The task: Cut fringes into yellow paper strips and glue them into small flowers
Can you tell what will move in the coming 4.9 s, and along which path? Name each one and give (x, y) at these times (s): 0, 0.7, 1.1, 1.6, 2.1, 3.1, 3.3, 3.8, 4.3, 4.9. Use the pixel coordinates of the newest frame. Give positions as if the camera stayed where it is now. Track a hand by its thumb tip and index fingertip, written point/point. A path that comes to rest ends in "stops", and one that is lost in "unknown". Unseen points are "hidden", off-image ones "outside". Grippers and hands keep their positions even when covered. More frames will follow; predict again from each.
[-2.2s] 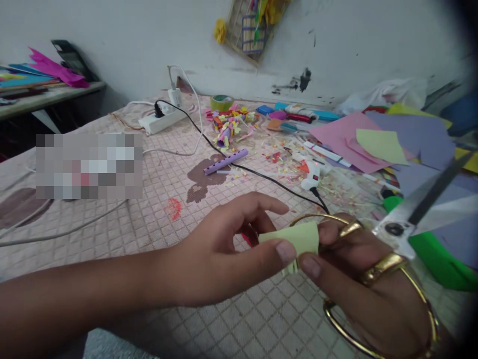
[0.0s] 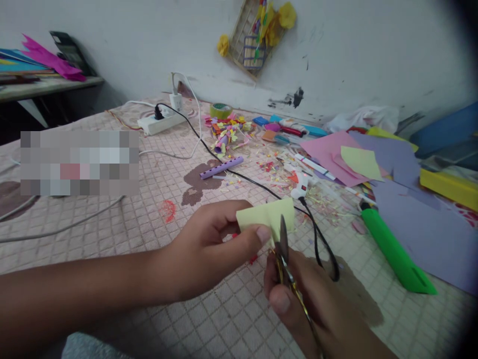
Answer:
gold-handled scissors: (286, 269) (286, 267) (285, 267) (283, 263) (281, 262) (282, 266) (281, 266) (280, 265) stops
left hand: (271, 232)/(264, 247) (271, 230)/(264, 248) (271, 230)/(261, 249) (269, 229)/(260, 247) (269, 226)/(262, 247) (271, 224)/(263, 243) (268, 222)/(257, 242) (267, 224)/(257, 244) (268, 227)/(260, 245) (266, 224)/(250, 247)
right hand: (266, 283)/(269, 286) (268, 284)/(267, 282) (266, 286)/(266, 285) (265, 285)/(267, 283) (266, 285)/(268, 281) (266, 295)/(265, 282) (265, 295)/(266, 285) (265, 292)/(263, 277) (266, 294)/(263, 278) (266, 294)/(266, 281)

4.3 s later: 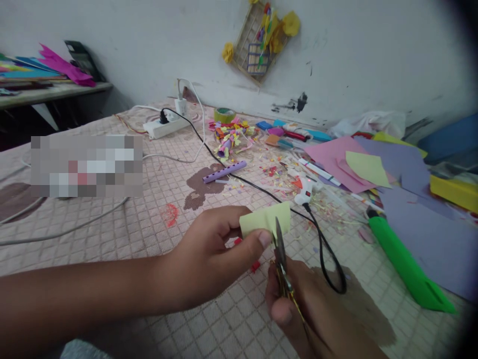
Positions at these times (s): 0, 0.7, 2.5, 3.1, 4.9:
fringed yellow paper strip: (267, 220) (267, 221) (278, 247) (286, 247) hidden
gold-handled scissors: (284, 274) (283, 272) (367, 258) (370, 257) hidden
left hand: (273, 236)/(264, 254) (270, 232)/(253, 256) (282, 257)/(278, 268) (275, 238)/(274, 263) unknown
right hand: (270, 307)/(266, 288) (270, 307)/(270, 292) (297, 261)/(300, 249) (301, 263)/(302, 250) unknown

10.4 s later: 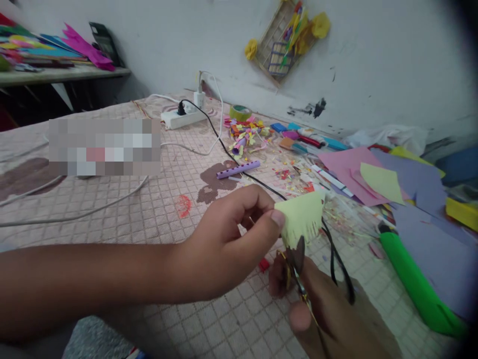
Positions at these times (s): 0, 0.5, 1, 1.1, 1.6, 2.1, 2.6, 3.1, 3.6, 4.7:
fringed yellow paper strip: (300, 216) (296, 215) (299, 217) (311, 224) (303, 220) (299, 215) (300, 215) (300, 205) (321, 256) (308, 254)
gold-handled scissors: (299, 282) (298, 278) (297, 277) (298, 277) (300, 280) (298, 281) (299, 282) (337, 258) (407, 280) hidden
left hand: (283, 213)/(274, 230) (286, 222)/(272, 237) (285, 221)/(274, 237) (285, 220)/(273, 235) (283, 220)/(276, 236) (282, 212)/(274, 229) (282, 208)/(276, 226) (281, 202)/(271, 215) (301, 252)/(290, 262) (299, 264)/(299, 222)
right hand: (290, 313)/(281, 288) (282, 301)/(278, 279) (284, 297)/(275, 281) (283, 297)/(274, 276) (287, 296)/(277, 275) (288, 300)/(277, 282) (292, 307)/(274, 288) (328, 282)/(302, 280) (307, 275)/(327, 250) unknown

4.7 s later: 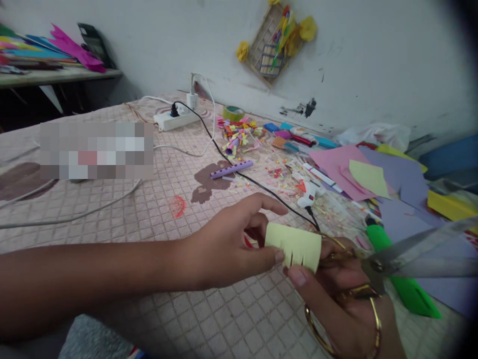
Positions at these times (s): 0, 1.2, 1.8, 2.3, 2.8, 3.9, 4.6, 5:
fringed yellow paper strip: (294, 246) (290, 176) (278, 184) (287, 209) (284, 213) (289, 216) stops
gold-handled scissors: hidden (293, 265) (281, 262) (287, 265) stops
left hand: (285, 256)/(286, 217) (262, 181)/(255, 197) (261, 188)/(252, 199) (272, 211)/(262, 226) (273, 216)/(263, 230) (272, 216)/(261, 231) (273, 215)/(262, 232) (273, 219)/(262, 236)

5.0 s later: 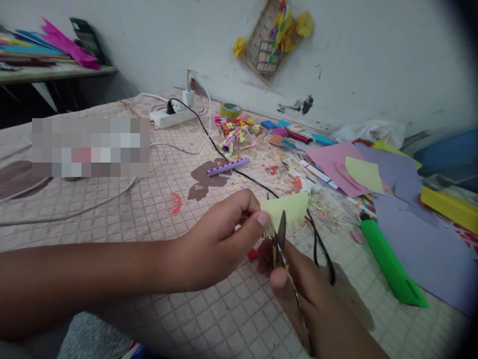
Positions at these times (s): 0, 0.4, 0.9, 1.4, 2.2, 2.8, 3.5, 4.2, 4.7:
fringed yellow paper strip: (285, 210) (283, 210) (285, 211) (287, 212) (286, 211) (283, 211) (282, 198) (284, 197) (286, 227)
gold-handled scissors: (282, 256) (281, 254) (280, 254) (280, 254) (280, 253) (279, 254) (280, 262) (282, 264) (350, 237)
left hand: (266, 214)/(255, 230) (268, 211)/(255, 228) (267, 213)/(255, 230) (266, 212)/(254, 230) (267, 211)/(255, 227) (266, 208)/(257, 223) (261, 193)/(254, 207) (266, 196)/(259, 207) (272, 215)/(264, 225)
right hand: (264, 263)/(262, 267) (264, 266)/(260, 257) (264, 262)/(265, 259) (262, 262)/(264, 258) (265, 263)/(267, 272) (265, 266)/(267, 275) (276, 288)/(265, 278) (277, 298)/(267, 287) (317, 233)/(302, 237)

